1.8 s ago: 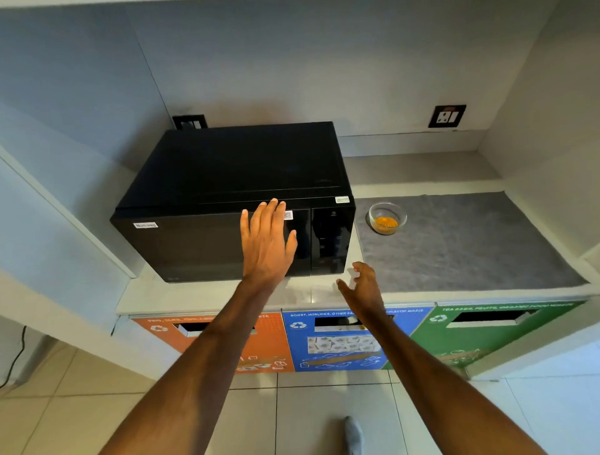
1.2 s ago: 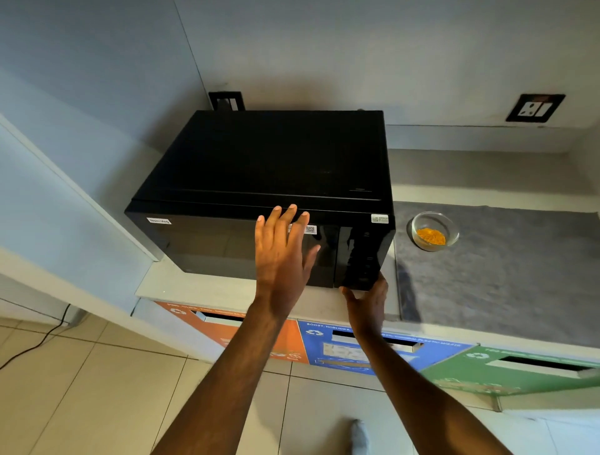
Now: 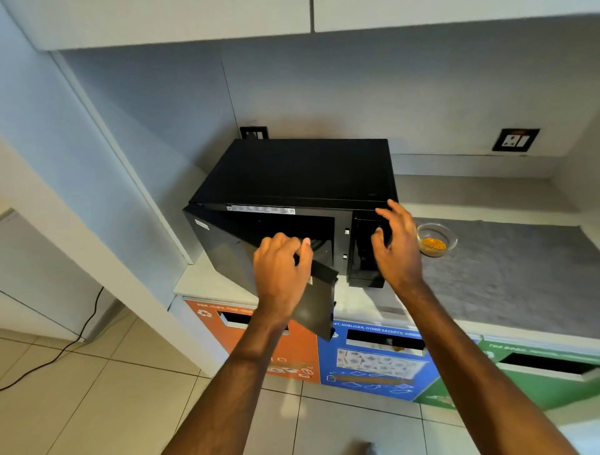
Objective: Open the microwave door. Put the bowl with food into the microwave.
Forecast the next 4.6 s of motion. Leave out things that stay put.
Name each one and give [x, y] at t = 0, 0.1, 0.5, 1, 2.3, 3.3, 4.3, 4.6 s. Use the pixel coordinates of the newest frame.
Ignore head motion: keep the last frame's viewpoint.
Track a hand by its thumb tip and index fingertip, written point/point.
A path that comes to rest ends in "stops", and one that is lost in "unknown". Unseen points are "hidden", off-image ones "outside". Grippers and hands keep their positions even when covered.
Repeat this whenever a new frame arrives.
black microwave door: [262, 269] [256, 276] [227, 307] [179, 311] [170, 312] stops
glass bowl with orange food: [435, 240] [435, 240] [435, 240] [435, 240] [440, 236] [448, 268] [297, 278] [286, 245]
left hand: [303, 241]/[301, 255] [295, 249]/[291, 255] [256, 280]/[224, 263] [225, 290]/[191, 273] [437, 241]/[426, 237] [434, 274]/[433, 254] [286, 283]/[280, 273] [273, 255]/[272, 245]
right hand: [380, 230]/[381, 208] [375, 233]/[377, 212] [369, 243]/[377, 214] [369, 245]/[376, 214] [456, 243]/[455, 239] [463, 275]/[464, 273] [305, 281]/[310, 276] [296, 250]/[300, 241]

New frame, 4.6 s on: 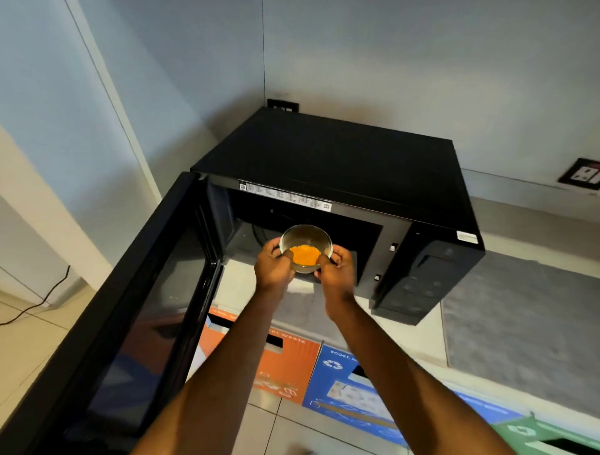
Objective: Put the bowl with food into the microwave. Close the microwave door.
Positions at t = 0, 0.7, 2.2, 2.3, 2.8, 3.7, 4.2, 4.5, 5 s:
black microwave door: [134, 324] [134, 324] [134, 324] [134, 324] [129, 308] [283, 260] [286, 247] stops
glass bowl with orange food: [306, 249] [305, 217] [299, 225] [299, 225] [299, 225] hidden hidden hidden hidden
left hand: [286, 258]/[287, 244] [296, 216]/[297, 221] [237, 306]/[230, 278] [228, 312]/[222, 283] [198, 306]/[160, 264] [406, 280]/[367, 224] [397, 257]/[382, 207] [394, 250]/[382, 203] [383, 263]/[378, 209]
right hand: [318, 257]/[324, 247] [314, 228]/[314, 217] [346, 298]/[357, 283] [364, 293]/[374, 276] [418, 263]/[438, 230] [431, 266]/[445, 229] [413, 253]/[440, 230] [412, 246]/[435, 234] [417, 253]/[439, 231]

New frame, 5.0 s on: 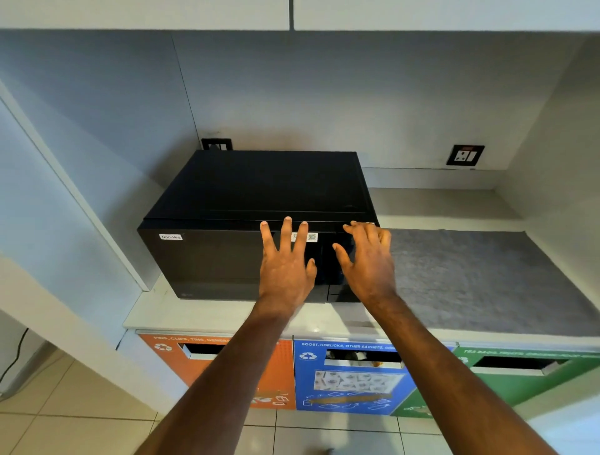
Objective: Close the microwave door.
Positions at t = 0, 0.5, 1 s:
left hand: [314, 259]/[301, 220] [325, 314]/[315, 274] [348, 332]/[332, 290]
right hand: [336, 246]/[349, 226] [375, 295]/[390, 266] [388, 334]/[408, 298]

